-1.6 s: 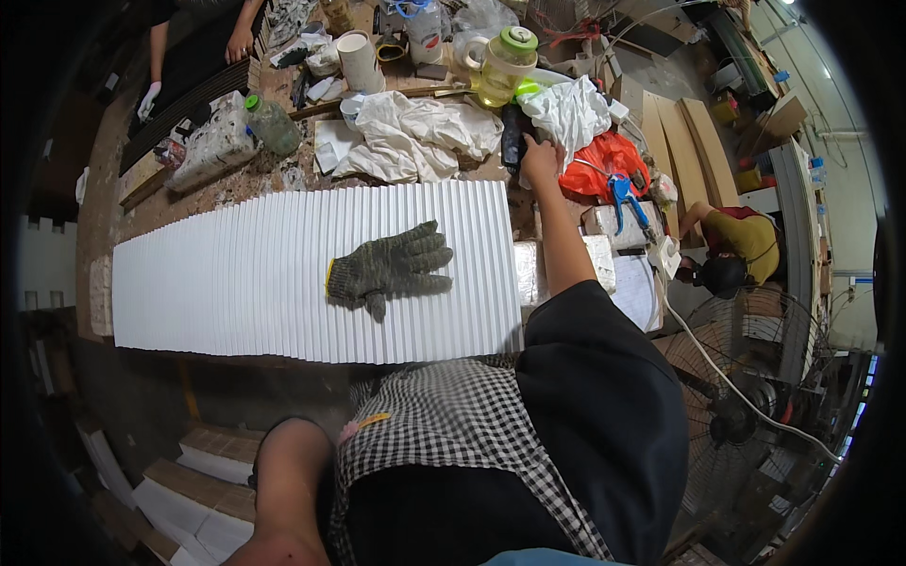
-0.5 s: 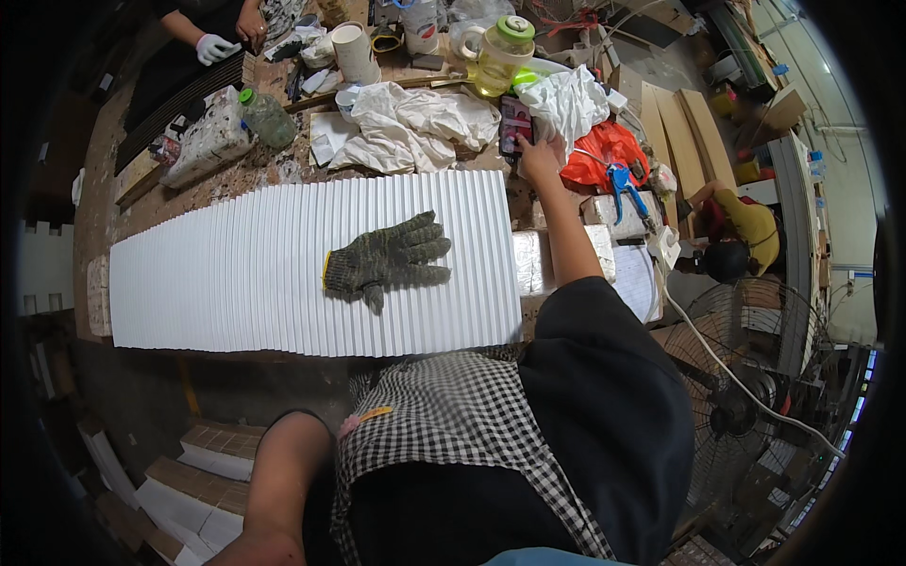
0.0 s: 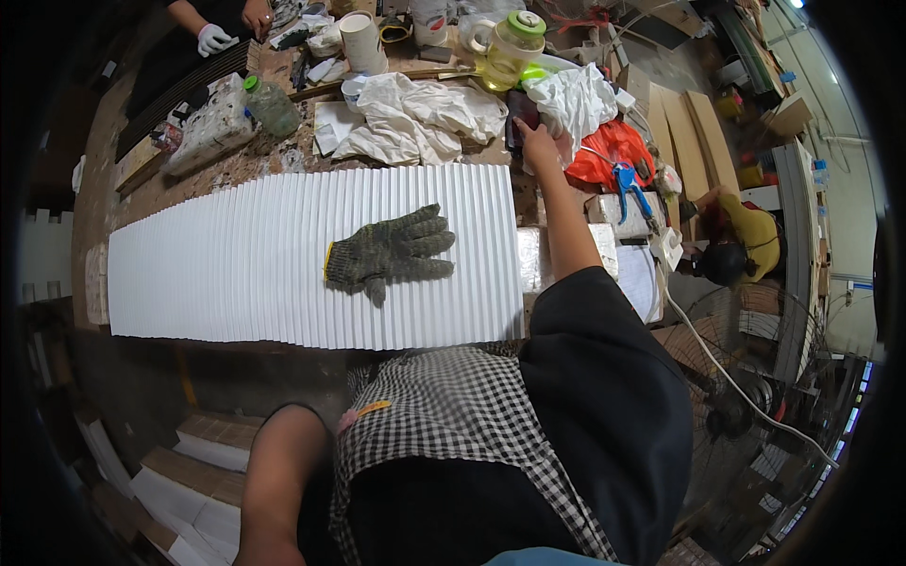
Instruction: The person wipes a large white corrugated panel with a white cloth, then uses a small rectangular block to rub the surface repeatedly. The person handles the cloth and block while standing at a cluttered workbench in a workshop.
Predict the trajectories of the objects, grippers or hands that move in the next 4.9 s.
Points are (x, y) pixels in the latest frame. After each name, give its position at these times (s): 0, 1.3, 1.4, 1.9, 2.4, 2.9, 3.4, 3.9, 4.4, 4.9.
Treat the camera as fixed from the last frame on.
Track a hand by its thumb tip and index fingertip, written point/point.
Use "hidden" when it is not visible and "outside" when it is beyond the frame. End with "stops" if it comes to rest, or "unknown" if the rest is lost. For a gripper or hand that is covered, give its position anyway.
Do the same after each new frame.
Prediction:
dark green knit glove: (388, 252) (388, 252) (388, 252) (388, 252) (388, 252) (388, 252) (359, 248) (347, 282) (347, 299) (318, 340)
left hand: outside outside outside outside outside (279, 305)/(277, 282) (341, 265)/(341, 261) (350, 327)/(332, 321) (361, 351)/(355, 345) (308, 348)/(308, 327)
right hand: (528, 134)/(515, 120) (540, 138)/(536, 113) (542, 141)/(537, 116) (531, 126)/(522, 106) (528, 125)/(522, 112) (464, 113)/(469, 92) (398, 293)/(412, 288) (361, 311)/(362, 301) (349, 322)/(347, 314) (347, 402)/(338, 395)

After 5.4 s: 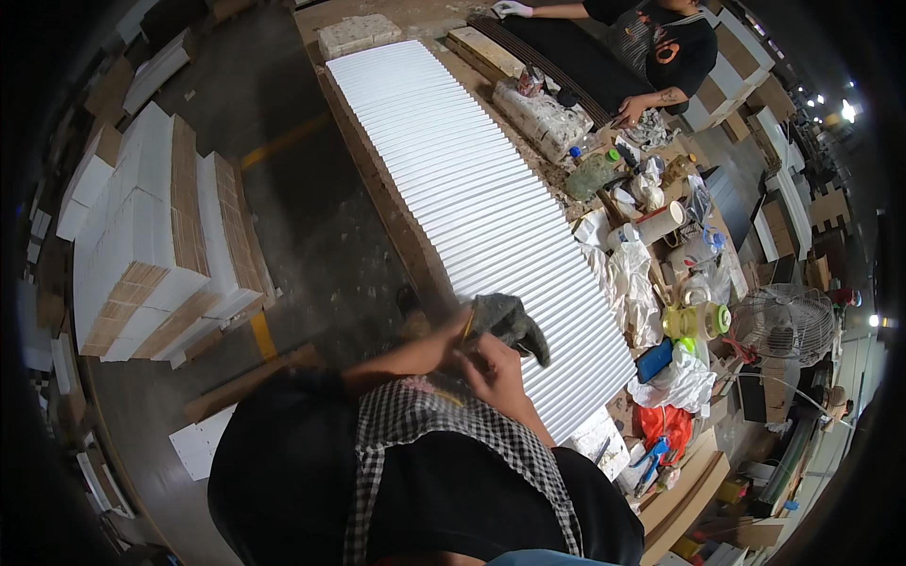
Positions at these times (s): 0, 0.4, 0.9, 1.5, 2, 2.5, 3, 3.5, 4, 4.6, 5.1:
dark green knit glove: (504, 323) (513, 331) (505, 333) (552, 333) (527, 333) (531, 327) (526, 285) (513, 273) (449, 357) (439, 377) (404, 316)
left hand: (482, 333)/(494, 323) (455, 336)/(465, 320) (452, 343)/(461, 321) (516, 328)/(526, 338) (562, 330)/(573, 339) (540, 278)/(579, 323) (520, 274)/(545, 291) (449, 323)/(457, 314) (419, 326)/(427, 315) (376, 352)/(388, 340) (368, 360)/(379, 345)
right hand: (461, 358)/(465, 352) (454, 360)/(460, 355) (447, 370)/(456, 360) (474, 364)/(486, 353) (582, 334)/(590, 330) (593, 332)/(604, 332) (491, 337)/(513, 323) (471, 334)/(487, 330) (499, 332)/(480, 319) (455, 304)/(446, 309) (610, 303)/(630, 303)

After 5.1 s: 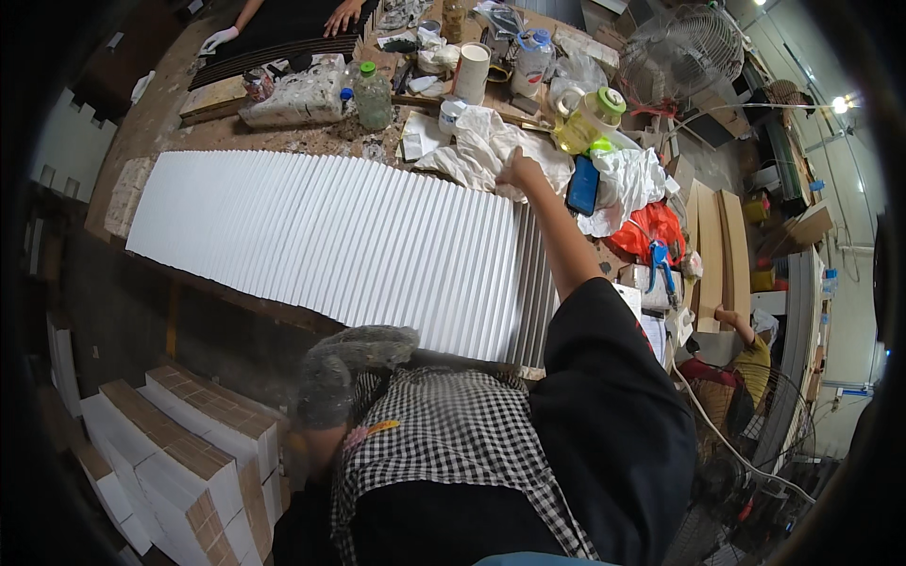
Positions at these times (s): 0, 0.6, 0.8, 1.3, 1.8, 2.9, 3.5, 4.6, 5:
white wiping cloth: (491, 153) (426, 300) (460, 261) (488, 328) (517, 180) (521, 362) (454, 232) (465, 233) (465, 233)
dark green knit glove: (344, 365) (372, 359) (346, 365) (387, 338) (413, 330) (391, 327) (385, 294) (400, 297) (397, 299)
left hand: (357, 419)/(354, 399) (443, 286)/(440, 254) (397, 353)/(389, 303) (444, 352)/(415, 284) (471, 350)/(440, 280) (440, 337)/(428, 283) (443, 302)/(417, 235) (441, 308)/(432, 248) unknown
right hand: (496, 174)/(514, 156) (418, 346)/(416, 294) (448, 249)/(451, 211) (486, 346)/(483, 315) (520, 176)/(531, 157) (505, 372)/(518, 340) (445, 233)/(456, 194) (583, 179)/(577, 163) (595, 181)/(590, 172)

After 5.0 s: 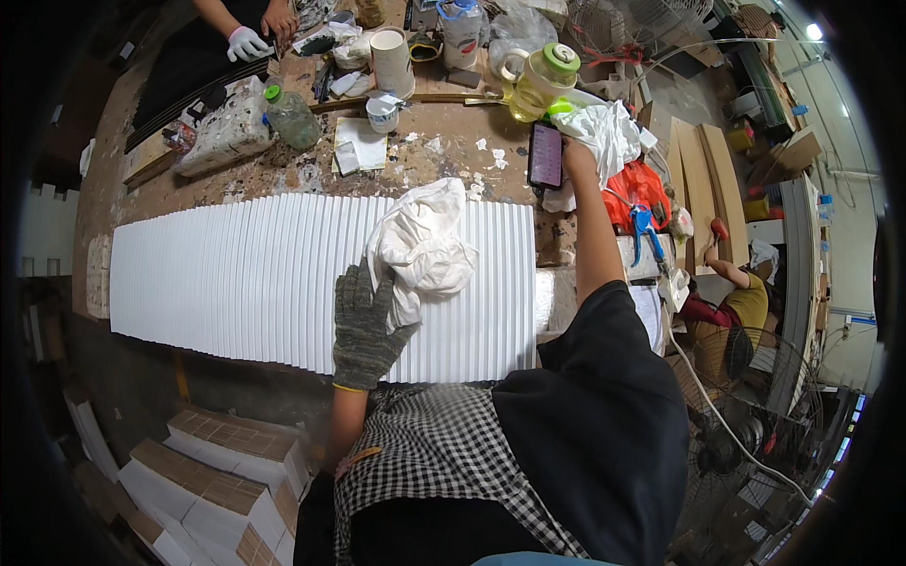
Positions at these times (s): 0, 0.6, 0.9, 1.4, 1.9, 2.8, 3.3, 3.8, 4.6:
white wiping cloth: (422, 245) (422, 245) (412, 299) (375, 181) (329, 214) (455, 305) (493, 207) (427, 380) (305, 325)
dark green knit glove: (364, 328) (361, 330) (365, 378) (309, 419) (304, 451) (256, 361) (236, 328) (244, 307) (227, 248)
right hand: (567, 145)/(561, 135) (525, 159)/(524, 147) (424, 320)/(421, 288) (391, 178)/(410, 163) (364, 204)/(375, 178) (455, 323)/(479, 300) (485, 223)/(505, 208) (436, 410)/(461, 389) (307, 327)/(332, 285)

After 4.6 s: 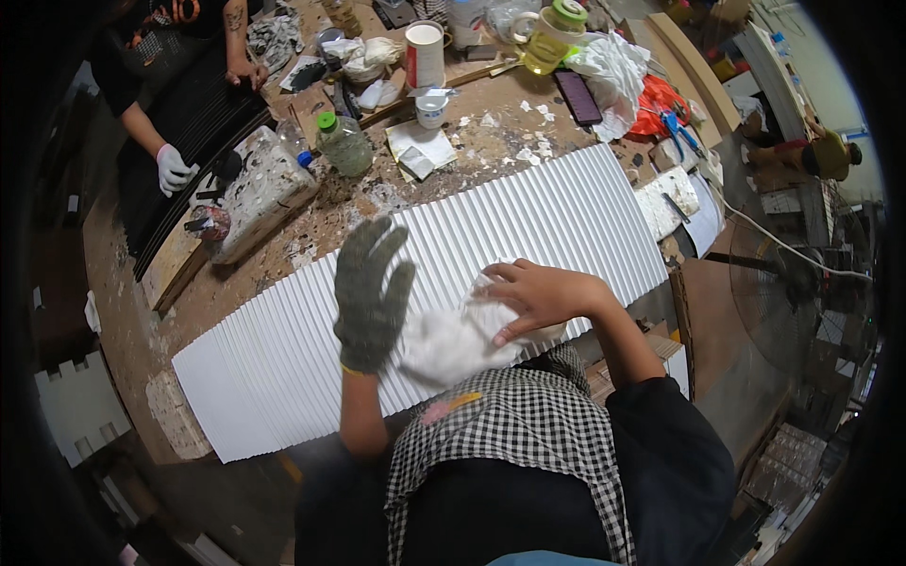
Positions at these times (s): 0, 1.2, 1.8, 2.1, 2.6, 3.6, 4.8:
white wiping cloth: (467, 333) (487, 316) (487, 316) (487, 316) (487, 316) (487, 316) (516, 307)
small rectangular block: (416, 163) (412, 150) (412, 134) (414, 128) (419, 126) (392, 150) (600, 183)
narrow putty spatula: (436, 95) (428, 97) (455, 101) (445, 111) (445, 116) (429, 102) (429, 102)
dark green knit glove: (371, 297) (388, 173) (390, 177) (391, 172) (393, 170) (375, 211) (479, 324)
left hand: (411, 263)/(403, 232) (421, 151)/(417, 125) (419, 151)/(393, 136) (421, 143)/(398, 125) (424, 145)/(402, 119) (403, 167)/(379, 148) (525, 329)/(526, 303)
right hand: (491, 327)/(479, 281) (444, 98)/(439, 96) (484, 111)/(482, 111) (478, 122)/(476, 119) (482, 124)/(480, 122) (466, 121)/(467, 111) (614, 176)/(594, 178)

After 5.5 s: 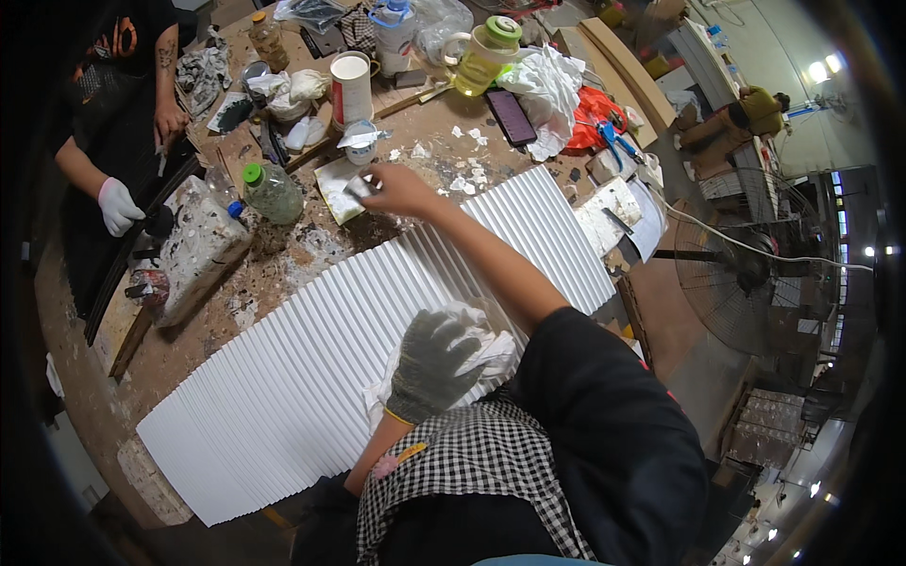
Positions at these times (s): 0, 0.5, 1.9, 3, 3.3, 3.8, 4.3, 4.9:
white wiping cloth: (467, 354) (464, 343) (361, 304) (361, 304) (353, 304) (365, 304) stops
small rectangular block: (360, 185) (547, 185) (576, 226) (597, 245) (615, 322) (505, 158) (598, 320) (496, 173)
dark green knit glove: (432, 365) (426, 374) (336, 334) stops
left hand: (480, 365)/(477, 340) (465, 364)/(462, 339) (353, 297)/(329, 284) stops
right hand: (372, 198)/(369, 179) (546, 197)/(539, 174) (580, 241)/(571, 219) (600, 258)/(593, 239) (618, 336)/(618, 315) (512, 164)/(501, 149) (600, 329)/(595, 313) (509, 187)/(493, 175)

